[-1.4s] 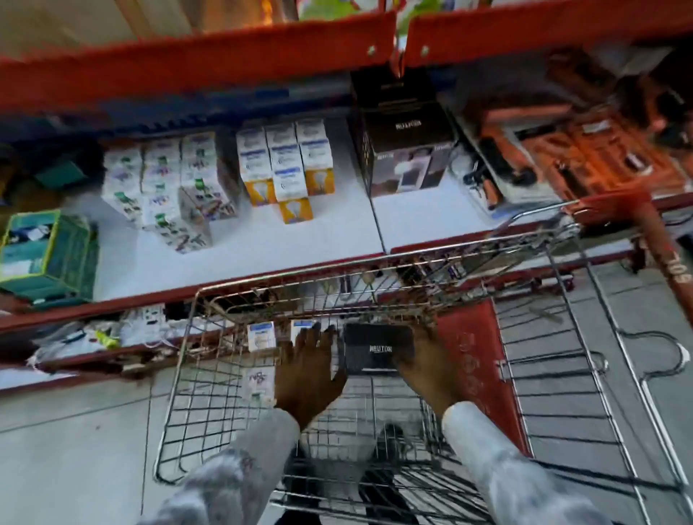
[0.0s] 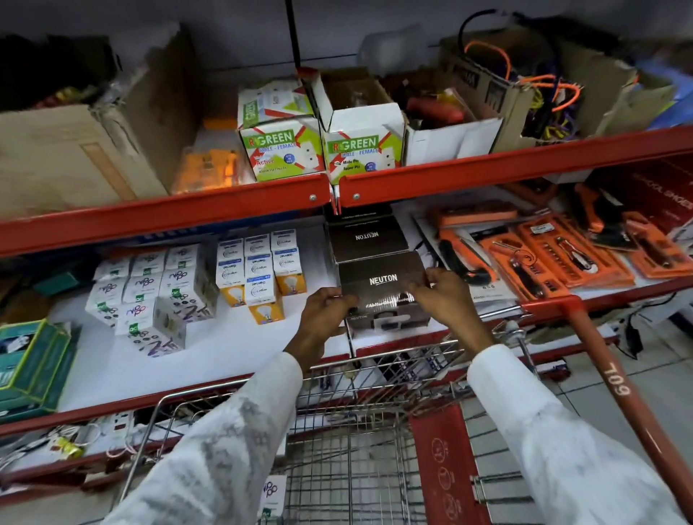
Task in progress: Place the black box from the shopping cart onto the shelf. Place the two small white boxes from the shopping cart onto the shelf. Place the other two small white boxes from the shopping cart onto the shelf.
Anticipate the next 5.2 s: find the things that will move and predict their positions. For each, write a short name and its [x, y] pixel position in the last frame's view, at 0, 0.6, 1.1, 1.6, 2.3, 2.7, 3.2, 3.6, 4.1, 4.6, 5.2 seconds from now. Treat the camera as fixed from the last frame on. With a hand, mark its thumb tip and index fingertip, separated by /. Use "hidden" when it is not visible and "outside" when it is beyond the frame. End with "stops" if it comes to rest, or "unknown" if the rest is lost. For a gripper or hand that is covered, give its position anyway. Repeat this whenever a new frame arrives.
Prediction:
white, blue and orange bulb box: hidden hidden [236, 447] [174, 403] [230, 302] stops
white, blue and orange bulb box: [264, 439] [264, 439] [266, 439] [252, 389] [288, 291] stops
small white Nippo box: [214, 506] [214, 506] [214, 506] [214, 506] [214, 506] [214, 506] [214, 506] [212, 502] [29, 402] [90, 333] [79, 335]
small white Nippo box: [272, 495] [272, 495] [272, 495] [272, 495] [272, 495] [272, 495] [272, 495] [255, 494] [162, 367] [166, 316] [155, 317]
left hand: [359, 299]/[349, 294] [238, 417]/[243, 405] [215, 466]/[233, 418] [165, 431]/[177, 368] [227, 318]/[225, 284] [221, 325]/[221, 294] [207, 517]/[219, 465] outside/[215, 472] [32, 431]/[36, 364] [93, 351]/[86, 315] [88, 354]/[55, 329]
right hand: [407, 282]/[415, 283] [332, 396]/[324, 377] [269, 464]/[271, 422] [250, 417]/[251, 365] [291, 300]/[289, 273] [286, 309]/[284, 274] [261, 496]/[262, 445] outside/[253, 475] [144, 401]/[161, 336] [160, 340]/[171, 291] [154, 345]/[173, 310]

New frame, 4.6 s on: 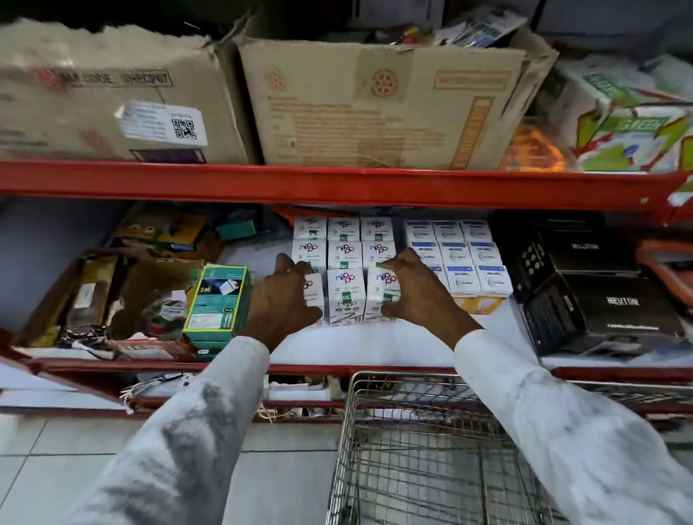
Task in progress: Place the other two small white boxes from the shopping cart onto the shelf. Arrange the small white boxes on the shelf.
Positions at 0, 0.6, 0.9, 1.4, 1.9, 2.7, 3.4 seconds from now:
white, blue and orange bulb box: [436, 280] [436, 280] [436, 280] [436, 280] [436, 280] [434, 286] [461, 289]
white, blue and orange bulb box: [494, 287] [494, 287] [494, 287] [494, 287] [494, 287] [490, 288] [519, 288]
left hand: [317, 312]/[305, 274] [316, 316]/[283, 282] [332, 329]/[297, 302] [327, 314]/[298, 297] [393, 337]/[380, 338] [440, 299]/[417, 300] [617, 332]/[566, 313]
right hand: [381, 315]/[386, 266] [382, 320]/[403, 288] [364, 319]/[400, 306] [363, 312]/[388, 304] [427, 340]/[455, 333] [476, 310]/[492, 288] [660, 324]/outside

